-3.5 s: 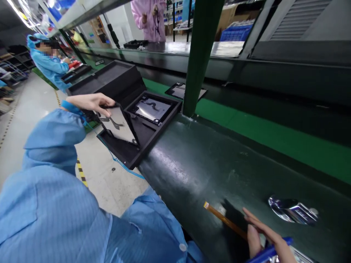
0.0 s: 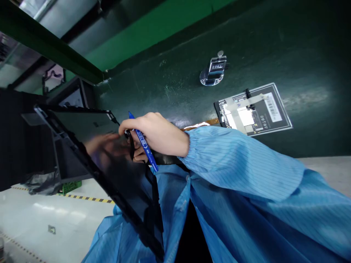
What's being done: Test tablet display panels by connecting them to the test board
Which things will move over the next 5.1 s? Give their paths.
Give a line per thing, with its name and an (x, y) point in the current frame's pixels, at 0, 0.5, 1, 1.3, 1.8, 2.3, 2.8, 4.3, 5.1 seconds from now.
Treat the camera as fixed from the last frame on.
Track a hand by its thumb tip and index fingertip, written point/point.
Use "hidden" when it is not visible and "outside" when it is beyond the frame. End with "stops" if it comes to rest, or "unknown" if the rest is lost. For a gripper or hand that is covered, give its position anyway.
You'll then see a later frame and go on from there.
tablet display panel with silver back: (107, 172) (137, 136) (141, 135) (144, 133) (163, 117) stops
blue marker pen: (143, 142) (213, 134) (228, 132) (236, 128) (254, 131) (197, 148) (201, 145) (216, 112) (215, 114)
orange flex cable: (199, 125) (187, 129) (192, 129) (200, 121) (188, 129) (188, 129) (188, 129) (186, 123) (186, 123)
right hand: (134, 136)/(122, 135) (194, 123)/(185, 121) (212, 128)/(203, 117) (209, 127)/(204, 114) (229, 107)/(216, 97) (168, 140)/(178, 147) (173, 133)/(182, 137) (177, 125)/(200, 118) (178, 126)/(199, 121)

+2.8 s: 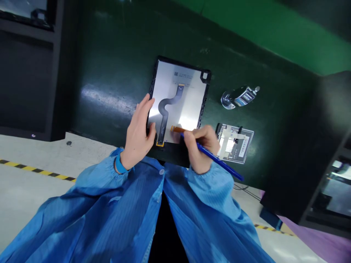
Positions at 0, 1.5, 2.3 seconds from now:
blue marker pen: (213, 158) (264, 142) (258, 142)
orange flex cable: (181, 131) (214, 132) (213, 131)
left hand: (158, 120)/(160, 98) (210, 122)/(204, 131) (208, 121)/(204, 130)
right hand: (187, 131)/(192, 140) (225, 134)/(235, 136) (219, 134)/(232, 137)

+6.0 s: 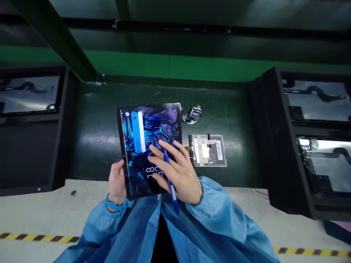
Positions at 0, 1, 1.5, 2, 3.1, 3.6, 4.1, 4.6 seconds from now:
tablet display panel with silver back: hidden (162, 153) (161, 152) (159, 148) (166, 149) (170, 156) (182, 155) (181, 152)
blue marker pen: (171, 181) (230, 189) (238, 200) (270, 160) (223, 116) (209, 116) (204, 103) (204, 99)
clear protective film: hidden (166, 158) (170, 157) (165, 143) (159, 140) (122, 128) (119, 127) (117, 123)
right hand: (157, 170)/(152, 159) (197, 203)/(238, 215) (205, 192)/(238, 216) (189, 157)/(187, 152) (183, 113)/(171, 87) (180, 133)/(173, 61) (188, 109)/(177, 64) (189, 105)/(179, 62)

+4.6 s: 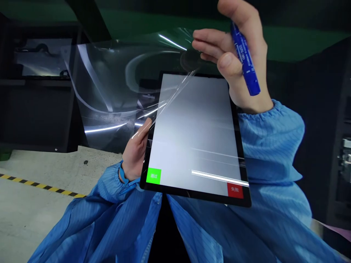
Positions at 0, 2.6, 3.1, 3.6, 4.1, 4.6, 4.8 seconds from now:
tablet display panel with silver back: (195, 133) (167, 119) (162, 119) (158, 120) (158, 155) (155, 132) (156, 129)
blue marker pen: (245, 58) (183, 141) (239, 142) (237, 144) (241, 145) (227, 109) (224, 125)
orange flex cable: hidden hidden (198, 131) (198, 131) (198, 131) (198, 131) (190, 131)
clear protective film: (129, 88) (167, 118) hidden hidden hidden hidden hidden
left hand: (149, 120)/(148, 114) (139, 120)/(149, 120) unknown
right hand: (223, 66)/(220, 0) (176, 131)/(164, 132) (233, 128)/(228, 127) (226, 130)/(220, 128) (204, 128)/(197, 125) (204, 107)/(216, 104) (198, 123)/(210, 118)

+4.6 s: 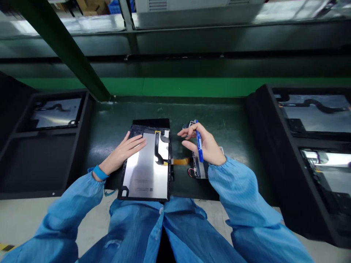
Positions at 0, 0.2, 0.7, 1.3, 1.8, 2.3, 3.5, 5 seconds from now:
tablet display panel with silver back: (147, 164) (149, 160) (151, 156) (151, 156) (146, 160) (135, 50) (125, 86) (125, 86)
tablet display panel with silver back: (151, 123) (151, 123) (151, 123) (151, 123) (151, 123) (151, 123) (113, 159) (161, 150)
blue marker pen: (199, 141) (199, 154) (187, 160) (189, 159) (202, 136) (185, 159) (213, 147) (193, 155)
orange flex cable: (180, 161) (177, 160) (176, 160) (171, 158) (171, 159) (168, 160) (192, 144) (175, 154)
left hand: (134, 151)/(147, 144) (125, 145)/(145, 137) (166, 159)/(168, 161) (165, 157)/(162, 161) (135, 186)/(156, 176) (133, 46)/(125, 60) (115, 187)/(111, 173) (164, 155)/(162, 166)
right hand: (182, 141)/(191, 137) (178, 154)/(189, 148) (172, 160)/(182, 156) (174, 153)/(183, 154) (192, 132)/(192, 119) (177, 165)/(174, 152) (192, 145)/(201, 141) (173, 156)/(179, 151)

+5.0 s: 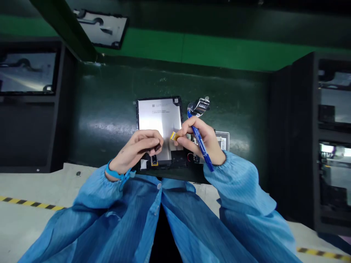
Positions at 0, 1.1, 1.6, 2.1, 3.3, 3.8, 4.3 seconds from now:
tablet display panel with silver back: (160, 131) (160, 131) (160, 131) (160, 131) (161, 138) (142, 100) (124, 136)
blue marker pen: (200, 141) (200, 145) (199, 147) hidden (156, 181) (192, 167) (225, 153)
orange flex cable: (177, 137) (182, 142) (182, 144) (174, 143) stops
left hand: (164, 139)/(160, 151) (167, 138)/(166, 140) (172, 140)/(171, 143) (141, 134)/(144, 125) (126, 132)/(127, 120) (124, 130)/(136, 129) (108, 140)/(102, 131)
right hand: (175, 141)/(183, 134) (177, 144)/(183, 140) (173, 144)/(185, 143) unknown

